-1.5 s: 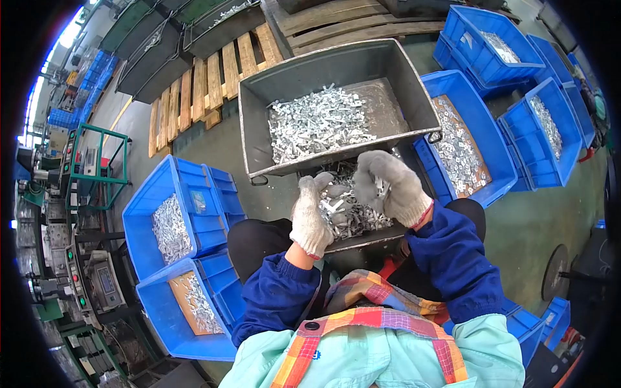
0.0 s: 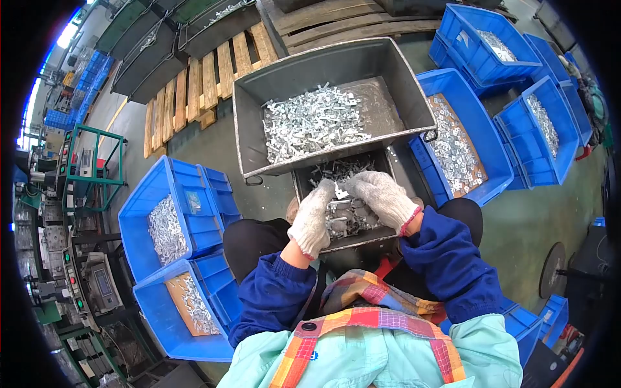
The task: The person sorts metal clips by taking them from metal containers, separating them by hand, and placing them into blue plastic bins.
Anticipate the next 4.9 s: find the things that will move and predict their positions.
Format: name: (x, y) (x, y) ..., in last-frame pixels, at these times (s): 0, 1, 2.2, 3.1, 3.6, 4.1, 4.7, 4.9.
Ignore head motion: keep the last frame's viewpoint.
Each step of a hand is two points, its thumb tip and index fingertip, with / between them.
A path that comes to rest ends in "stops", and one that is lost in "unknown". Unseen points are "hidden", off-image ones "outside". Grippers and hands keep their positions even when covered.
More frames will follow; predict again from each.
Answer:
small handful of metal clips: (335, 204) (329, 200) (329, 219) (345, 187) (280, 202) (220, 217) (323, 211) (330, 212)
left hand: (326, 181)/(341, 189) (316, 180)/(331, 180) (328, 190)/(339, 191) (348, 199)/(342, 184) (343, 194)/(346, 197) (190, 207)/(201, 194) (305, 180)/(327, 184) (317, 178)/(335, 185)
right hand: (351, 186)/(348, 196) (362, 165)/(354, 170) (347, 189)/(342, 194) (354, 178)/(348, 187) (349, 185)/(345, 178) (341, 177)/(338, 174) (336, 209)/(327, 200) (345, 206)/(334, 197)

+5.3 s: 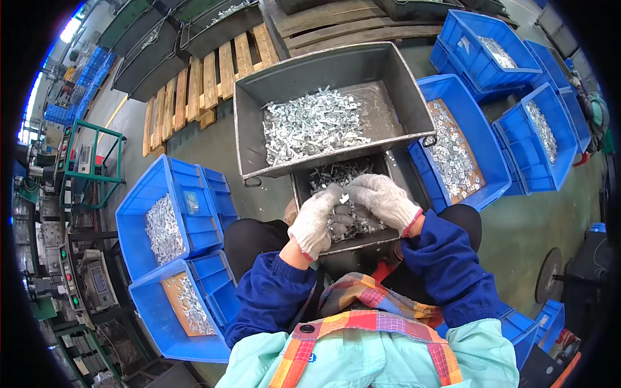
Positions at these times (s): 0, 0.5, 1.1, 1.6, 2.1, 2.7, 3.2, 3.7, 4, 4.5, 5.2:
small handful of metal clips: (340, 204) (342, 197) (342, 195) (316, 202) (324, 196) (333, 190) (339, 192) (342, 197) (340, 196) (348, 195) (331, 204)
few sorted metal clips: hidden hidden hidden (375, 192) (369, 203) (363, 213) (367, 210) (368, 209) (365, 210) (370, 206) hidden
left hand: (333, 185)/(343, 195) (332, 188)/(333, 181) (337, 196)/(341, 194) (294, 177)/(311, 174) (306, 178)/(322, 176) (319, 177)/(327, 180) (332, 186)/(342, 186) (336, 187)/(345, 192) (327, 187)/(339, 189) (346, 198)/(350, 198) (322, 181)/(344, 173)
right hand: (352, 192)/(350, 196) (354, 186)/(347, 190) (354, 186)/(348, 189) (371, 167)/(354, 166) (338, 204)/(335, 198) (346, 191)/(342, 196) (352, 190)/(347, 186) (352, 188)/(347, 188) (350, 188)/(346, 188) (356, 183)/(349, 186) (342, 200)/(334, 187)

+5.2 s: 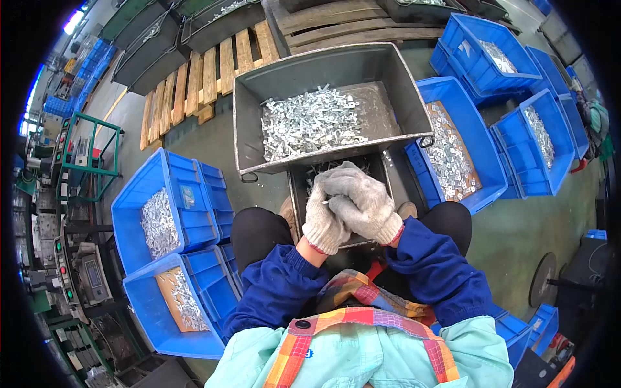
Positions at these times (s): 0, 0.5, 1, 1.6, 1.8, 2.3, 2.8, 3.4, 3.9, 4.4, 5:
small handful of metal clips: (327, 201) (326, 196) (164, 285) hidden hidden hidden hidden hidden hidden hidden hidden
left hand: (319, 177)/(341, 171) (322, 168)/(334, 172) (157, 281)/(152, 271) (166, 218)/(161, 207) (239, 151)/(239, 139) (291, 132)/(266, 125) (317, 124)/(300, 100) (299, 119)/(285, 99) (298, 137)/(271, 116) (290, 134)/(280, 128) (313, 114)/(283, 99)
right hand: (338, 196)/(331, 184) (399, 138)/(392, 140) (404, 296)/(384, 286) (478, 381)/(483, 376) (491, 374)/(493, 374) (365, 186)/(358, 183) (350, 200)/(347, 195) (350, 198)/(348, 188) (374, 145)/(374, 142) (365, 150)/(364, 151) (367, 146)/(367, 147)

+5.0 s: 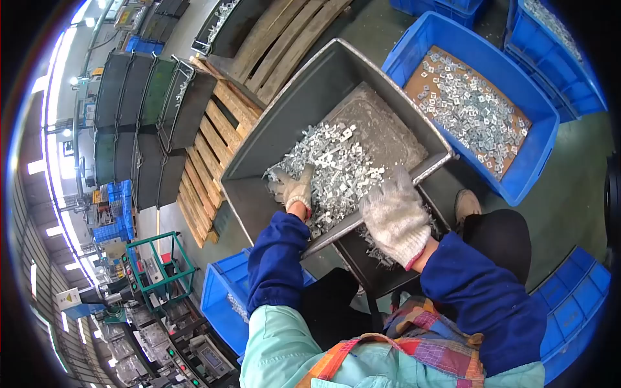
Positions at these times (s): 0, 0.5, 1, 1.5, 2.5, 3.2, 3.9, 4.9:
large handful of metal clips: hidden hidden hidden hidden (281, 172) (257, 175) (257, 211) (264, 254)
left hand: (310, 169)/(274, 170) (312, 170)/(288, 165) (316, 172)/(296, 160) (307, 172)/(298, 165) (306, 164)/(293, 161) (234, 171)/(247, 157) (234, 196)/(242, 191) (238, 251)/(251, 242)
right hand: (369, 214)/(372, 210) (368, 212)/(372, 206) (369, 212)/(372, 206) (369, 214)/(373, 207) (368, 212)/(371, 206) (370, 213)/(372, 208) (353, 234)/(352, 219) (340, 270)/(334, 246)

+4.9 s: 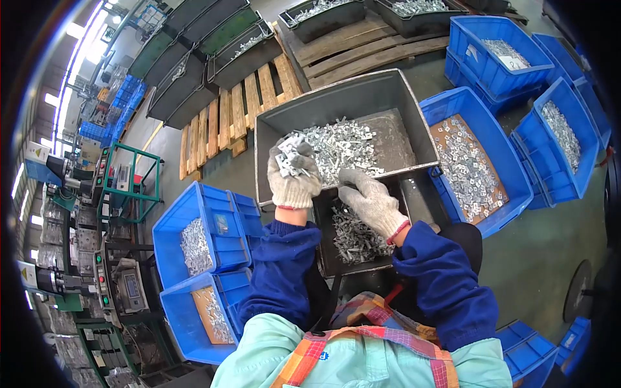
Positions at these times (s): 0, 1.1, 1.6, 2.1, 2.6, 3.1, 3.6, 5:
large handful of metal clips: (292, 157) (312, 234) (345, 251) (346, 253) (347, 252) (348, 246) (341, 241) (346, 246)
left hand: (274, 145)/(290, 142) (291, 221)/(302, 207) (335, 231)/(357, 235) (342, 233)/(357, 234) (344, 233)/(359, 233) (342, 227)/(354, 228) (324, 219)/(347, 218) (339, 225)/(354, 223)
right hand: (345, 189)/(344, 177) (351, 221)/(346, 210) (361, 225)/(356, 211) (361, 228)/(353, 217) (357, 224)/(349, 216) (362, 214)/(361, 199) (372, 186)/(364, 182) (357, 222)/(351, 215)

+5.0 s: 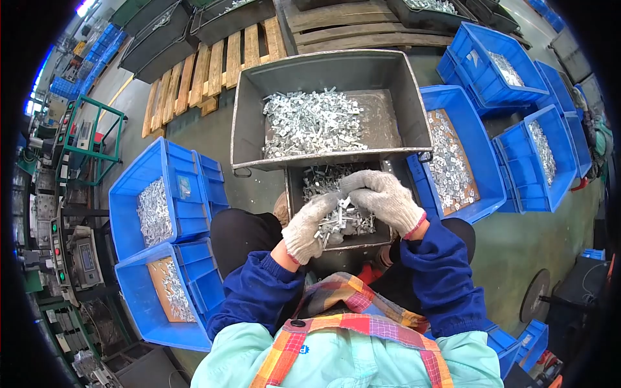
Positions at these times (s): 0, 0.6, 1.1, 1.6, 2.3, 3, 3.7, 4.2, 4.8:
large handful of metal clips: (335, 221) (334, 221) (333, 220) (323, 215) (285, 214) (298, 219) (332, 228) (330, 228) (326, 224)
left hand: (330, 197)/(344, 196) (330, 199)/(342, 199) (328, 199)/(342, 199) (309, 189)/(327, 192) (268, 193)/(285, 188) (285, 197)/(301, 191) (335, 203)/(348, 203) (329, 201)/(344, 203) (309, 190)/(338, 202)
right hand: (353, 195)/(344, 187) (345, 188)/(341, 192) (346, 189)/(341, 192) (369, 164)/(361, 169) (347, 220)/(348, 221) (344, 201)/(344, 207) (348, 191)/(346, 194) (348, 191)/(345, 198) (389, 155)/(370, 151)

